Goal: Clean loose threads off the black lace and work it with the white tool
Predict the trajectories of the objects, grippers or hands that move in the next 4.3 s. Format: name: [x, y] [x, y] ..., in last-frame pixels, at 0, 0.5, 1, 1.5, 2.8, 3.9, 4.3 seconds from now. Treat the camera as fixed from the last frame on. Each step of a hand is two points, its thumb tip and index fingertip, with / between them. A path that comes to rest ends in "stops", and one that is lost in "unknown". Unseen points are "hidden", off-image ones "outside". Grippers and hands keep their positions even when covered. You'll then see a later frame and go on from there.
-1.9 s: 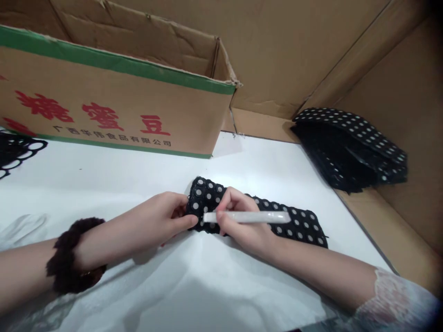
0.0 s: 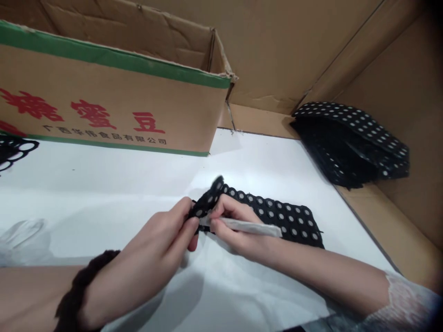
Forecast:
black dotted lace strip: [259, 208] [262, 206] [263, 206] [262, 211] [262, 211] [234, 223] [233, 227]
white pen-shaped tool: [242, 226] [247, 214] [242, 213] [236, 223] [237, 221] [237, 197] [235, 200]
left hand: [199, 224]/[191, 238] [189, 204]/[184, 213] [193, 199]/[190, 205] [203, 215]/[192, 225] [207, 215]/[197, 223] [193, 187]/[183, 194] [195, 189]/[191, 191]
right hand: [214, 223]/[219, 225] [222, 206]/[228, 207] [216, 206]/[224, 209] [208, 215]/[215, 218] [210, 199]/[217, 205] [224, 189]/[225, 191] [221, 192]/[222, 196]

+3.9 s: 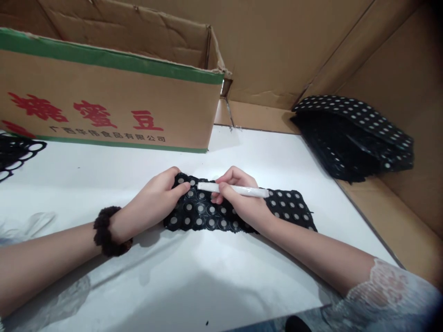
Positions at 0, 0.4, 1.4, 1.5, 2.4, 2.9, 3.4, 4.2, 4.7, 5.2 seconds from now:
black dotted lace strip: [232, 216] [230, 219] [232, 213] [232, 213] [255, 195] [233, 209] [234, 210] [253, 190] [228, 204] [225, 204]
white pen-shaped tool: [233, 190] [231, 193] [241, 187] [242, 189] [233, 214] [246, 186] [243, 188] [232, 211] [241, 191] [240, 193]
left hand: [191, 181]/[181, 188] [192, 184]/[189, 186] [191, 183]/[189, 190] [190, 181]/[188, 188] [209, 205]/[209, 207] [194, 173]/[196, 173] [204, 190]/[208, 187] [206, 200]/[197, 206] [195, 176]/[189, 177] [194, 187]/[186, 194]
right hand: [221, 183]/[222, 185] [217, 186]/[219, 189] [224, 182]/[228, 185] [227, 181]/[230, 184] [215, 195]/[218, 197] [229, 176]/[233, 181] [227, 183]/[231, 186] [212, 193]/[216, 196] [225, 181]/[227, 186] [223, 188]/[225, 190]

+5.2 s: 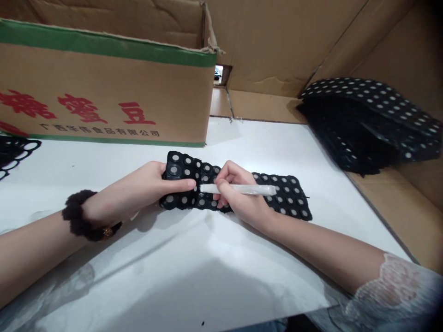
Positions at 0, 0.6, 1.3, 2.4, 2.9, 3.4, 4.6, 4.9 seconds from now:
black dotted lace strip: [223, 201] [223, 201] [222, 197] [244, 187] [218, 183] [219, 181] stops
white pen-shaped tool: [238, 189] [236, 190] [239, 190] [230, 217] [244, 187] [240, 190] [238, 193] [241, 190]
left hand: [189, 184]/[181, 190] [186, 184]/[181, 192] [184, 182]/[177, 189] [191, 205]/[190, 210] [178, 188]/[178, 189] [190, 189]/[180, 197] unknown
right hand: [220, 184]/[222, 186] [216, 183]/[219, 187] [217, 185]/[223, 187] [204, 202]/[205, 199] [222, 178]/[223, 190] [226, 186]/[224, 187] [226, 187]/[234, 182] [228, 183]/[235, 182]

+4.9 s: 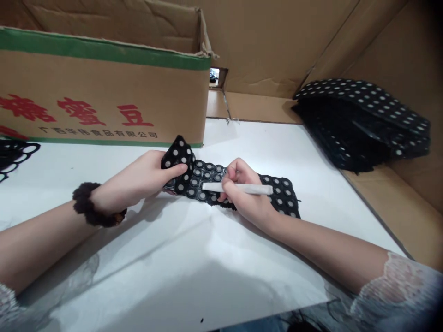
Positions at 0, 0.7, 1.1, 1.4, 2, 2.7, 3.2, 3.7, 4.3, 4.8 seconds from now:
black dotted lace strip: [219, 183] [215, 178] [244, 177] [219, 197] [223, 209] [222, 208] [222, 210] [222, 211] [217, 206] [218, 208]
white pen-shaped tool: [237, 188] [232, 192] [233, 194] [231, 188] [229, 190] [239, 182] [233, 189] [229, 191] [231, 187] [230, 187]
left hand: [189, 168]/[180, 178] [194, 176]/[190, 179] [196, 193]/[192, 194] [192, 177]/[187, 181] [189, 185]/[186, 184] [185, 183]/[184, 186] [189, 181]/[182, 186] [191, 183]/[184, 186] [182, 176]/[183, 167] [188, 169]/[186, 173]
right hand: [225, 182]/[232, 181] [218, 184]/[225, 185] [212, 184]/[216, 180] [216, 181]/[223, 183] [215, 187]/[216, 193] [221, 180]/[218, 187] [217, 187]/[212, 190] [214, 188]/[220, 185] [219, 179]/[226, 178] [216, 181]/[221, 180]

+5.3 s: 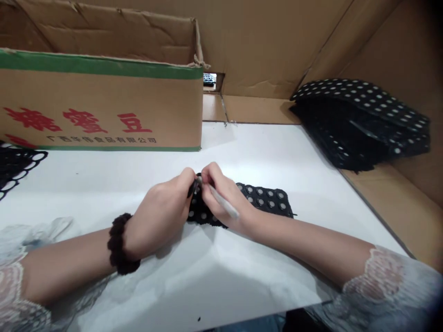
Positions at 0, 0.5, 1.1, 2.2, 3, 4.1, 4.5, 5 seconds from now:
black dotted lace strip: [217, 214] [220, 207] [220, 208] [218, 196] [217, 198] [220, 201] [215, 202] [239, 186]
white pen-shaped tool: [221, 201] [238, 183] [238, 188] [236, 188] [239, 186] [241, 188] [238, 189] [232, 211]
left hand: [190, 189]/[191, 189] [198, 182]/[189, 174] [192, 177]/[190, 177] [198, 169]/[197, 168] [199, 181]/[188, 178] [193, 178]/[190, 172] [196, 191]/[193, 175] [200, 194]/[208, 180]
right hand: [207, 190]/[210, 186] [223, 179]/[223, 176] [221, 180]/[220, 180] [220, 176]/[220, 172] [223, 182]/[224, 183] [221, 183]/[224, 177] [219, 188]/[223, 182] [211, 197]/[213, 192]

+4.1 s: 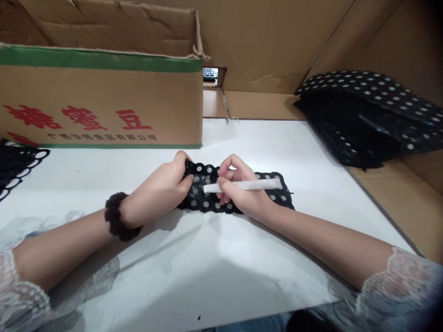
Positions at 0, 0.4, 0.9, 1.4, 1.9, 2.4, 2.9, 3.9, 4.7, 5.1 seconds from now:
black dotted lace strip: [220, 199] [216, 200] [239, 184] [212, 189] [210, 189] [230, 182] [218, 195] [215, 195] [212, 196] [211, 202]
white pen-shaped tool: [242, 185] [239, 187] [232, 209] [237, 189] [236, 194] [232, 223] [244, 176] [244, 181] [245, 173] [238, 199]
left hand: [193, 175]/[190, 170] [196, 189]/[193, 173] [199, 192]/[208, 177] [191, 184]/[195, 171] [193, 203]/[201, 177] [199, 201]/[203, 171] [191, 188]/[198, 166] [200, 172]/[199, 178] [200, 171]/[190, 182] [205, 181]/[197, 189]
right hand: [221, 180]/[224, 175] [219, 185]/[223, 180] [210, 195]/[213, 190] [220, 188]/[227, 182] [217, 194]/[225, 190] [208, 206]/[211, 205] [224, 168]/[234, 170] [223, 172]/[231, 174] [225, 165]/[235, 169] [214, 179]/[220, 180]

